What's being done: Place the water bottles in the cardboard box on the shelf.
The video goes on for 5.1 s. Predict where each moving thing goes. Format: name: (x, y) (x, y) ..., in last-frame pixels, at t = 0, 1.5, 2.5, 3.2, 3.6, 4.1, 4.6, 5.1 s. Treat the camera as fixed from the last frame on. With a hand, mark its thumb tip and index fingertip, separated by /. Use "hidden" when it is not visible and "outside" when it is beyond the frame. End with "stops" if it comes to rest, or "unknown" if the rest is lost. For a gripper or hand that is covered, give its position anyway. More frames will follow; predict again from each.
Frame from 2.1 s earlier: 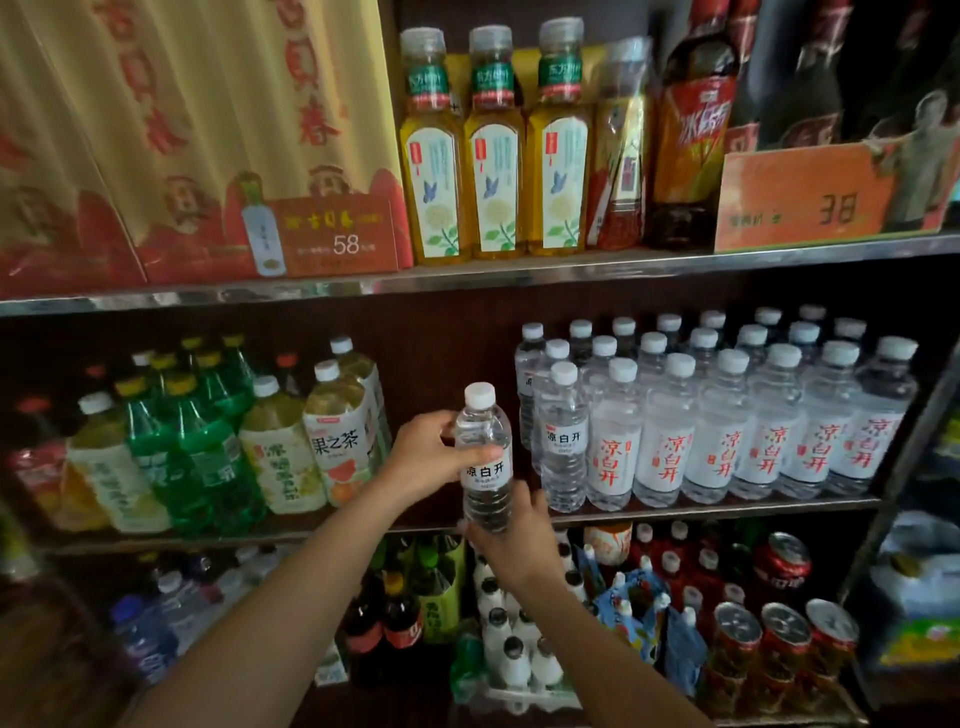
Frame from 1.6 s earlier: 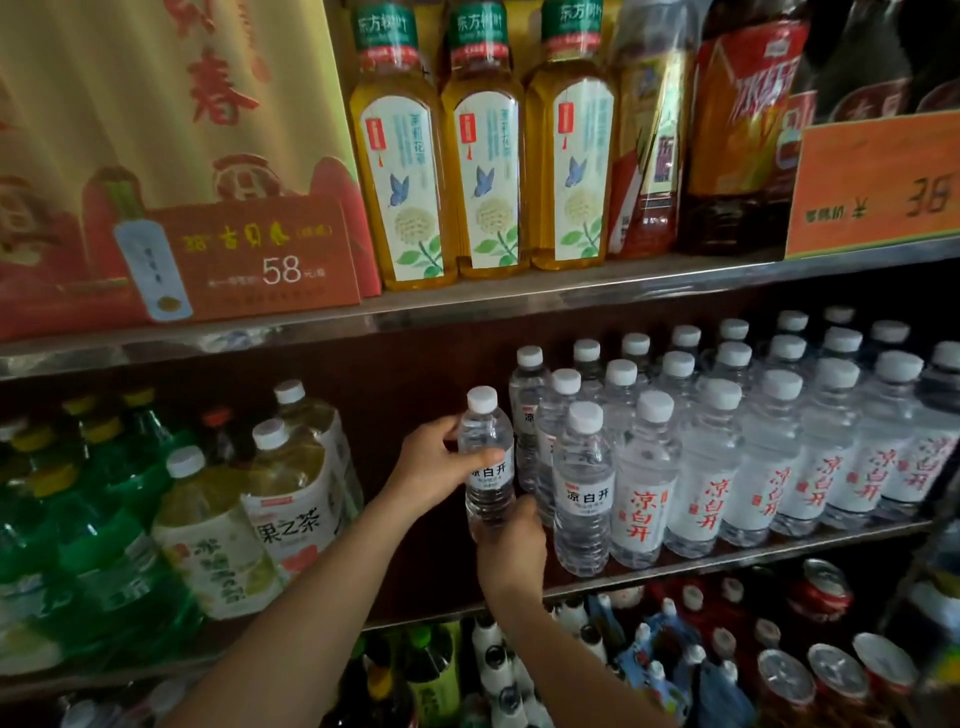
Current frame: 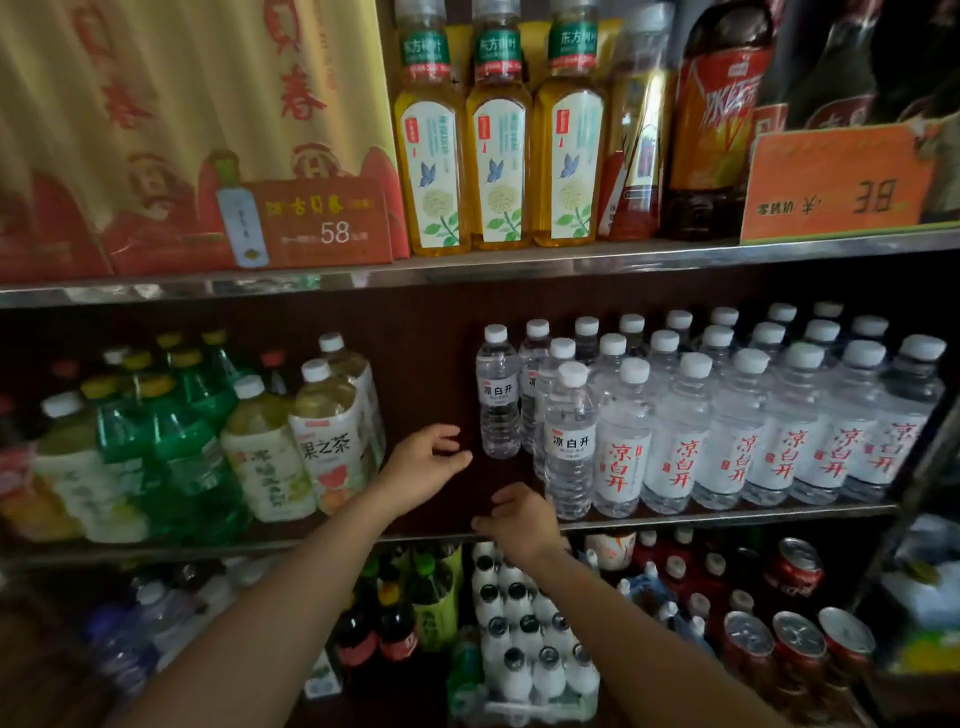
small clear water bottle with white cap: hidden outside outside (489, 582) (479, 467) (497, 438) (510, 419) (512, 415)
left hand: (472, 451)/(460, 430) outside outside (509, 551)/(513, 526) (489, 418)/(491, 406) (500, 387)/(499, 373) (511, 373)/(502, 364) (513, 364)/(506, 360)
right hand: (473, 521)/(494, 501) outside outside (486, 686)/(512, 615) (471, 535)/(504, 509) (477, 482)/(499, 462) (495, 461)/(524, 462) (493, 465)/(516, 472)

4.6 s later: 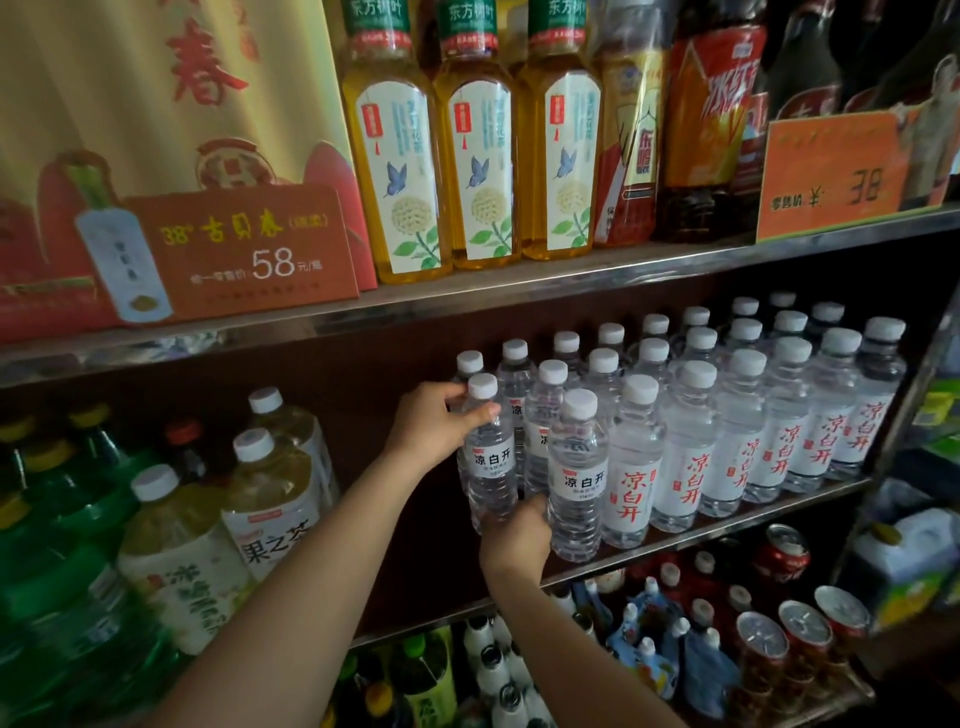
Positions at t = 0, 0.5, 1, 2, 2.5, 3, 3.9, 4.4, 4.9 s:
small clear water bottle with white cap: (489, 453) (491, 449) (489, 449) (477, 418) stops
small clear water bottle with white cap: outside outside outside outside outside outside outside (523, 659) (506, 518)
left hand: (504, 408)/(485, 398) (506, 399)/(492, 393) (491, 455)/(460, 431) outside outside outside outside (577, 629)/(513, 573) (529, 469)/(504, 461)
right hand: (490, 510)/(520, 504) (487, 514)/(512, 516) (507, 566)/(514, 542) outside outside outside outside outside/(520, 652) (499, 577)/(536, 548)

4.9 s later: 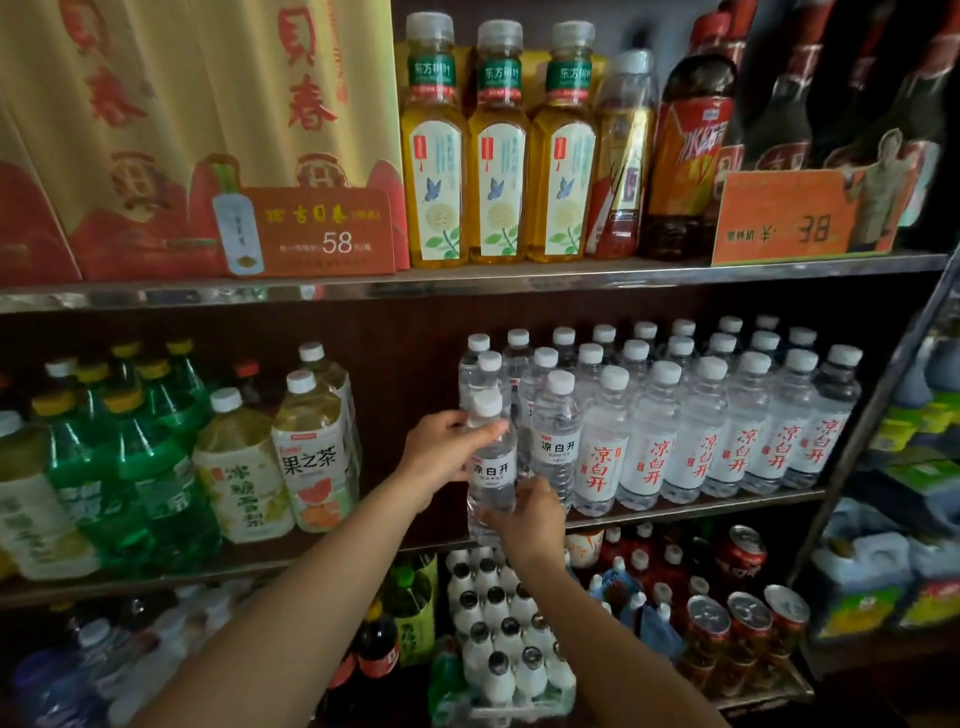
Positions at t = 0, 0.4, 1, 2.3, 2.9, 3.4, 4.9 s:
small clear water bottle with white cap: (490, 468) (510, 444) stops
small clear water bottle with white cap: outside outside outside outside outside outside (501, 581)
left hand: (509, 424)/(492, 419) (532, 398)/(515, 404) (512, 437)/(490, 423) outside outside outside (549, 587)/(494, 529)
right hand: (478, 514)/(512, 496) (501, 485)/(514, 494) (497, 491)/(521, 495) outside outside outside (476, 667)/(491, 621)

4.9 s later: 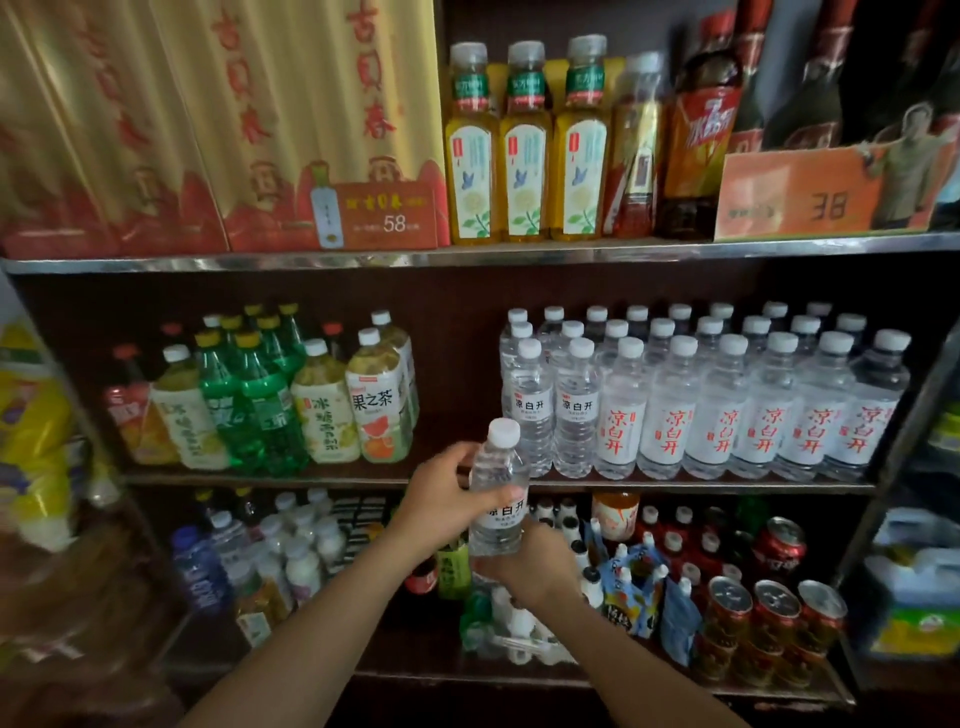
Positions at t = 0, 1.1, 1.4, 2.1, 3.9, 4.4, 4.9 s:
small clear water bottle with white cap: (498, 492) (474, 372) (484, 366) (482, 368) hidden hidden hidden
left hand: (527, 490)/(497, 452) (483, 360)/(475, 347) (492, 351)/(484, 338) (483, 357)/(447, 335) outside outside outside
right hand: (476, 561)/(496, 535) (461, 415)/(501, 403) (480, 402)/(498, 387) (455, 431)/(480, 406) outside outside outside

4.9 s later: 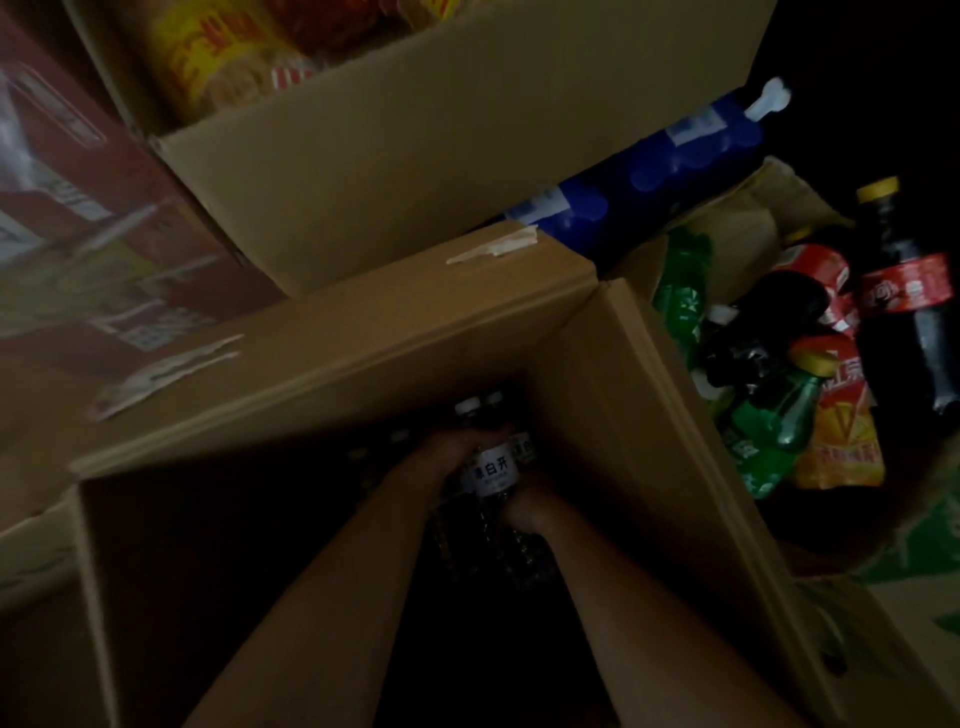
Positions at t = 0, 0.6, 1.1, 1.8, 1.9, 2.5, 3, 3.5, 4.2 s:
left hand: (511, 427)/(508, 424) (846, 317)/(723, 275) unknown
right hand: (494, 501)/(504, 479) outside/(650, 564) unknown

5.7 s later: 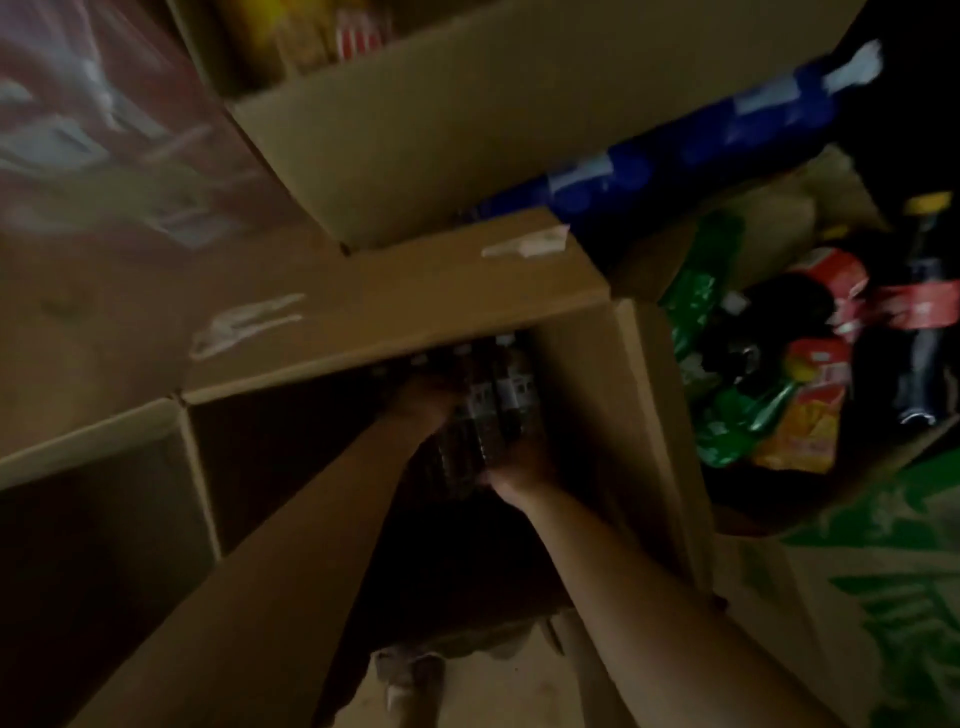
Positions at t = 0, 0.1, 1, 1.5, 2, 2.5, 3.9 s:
small clear water bottle with white cap: (480, 408) (480, 408) (479, 426) (469, 559) hidden hidden hidden
right hand: (481, 468)/(493, 446) (480, 460)/(492, 440) (469, 472)/(489, 443) (440, 639)/(461, 524) unknown

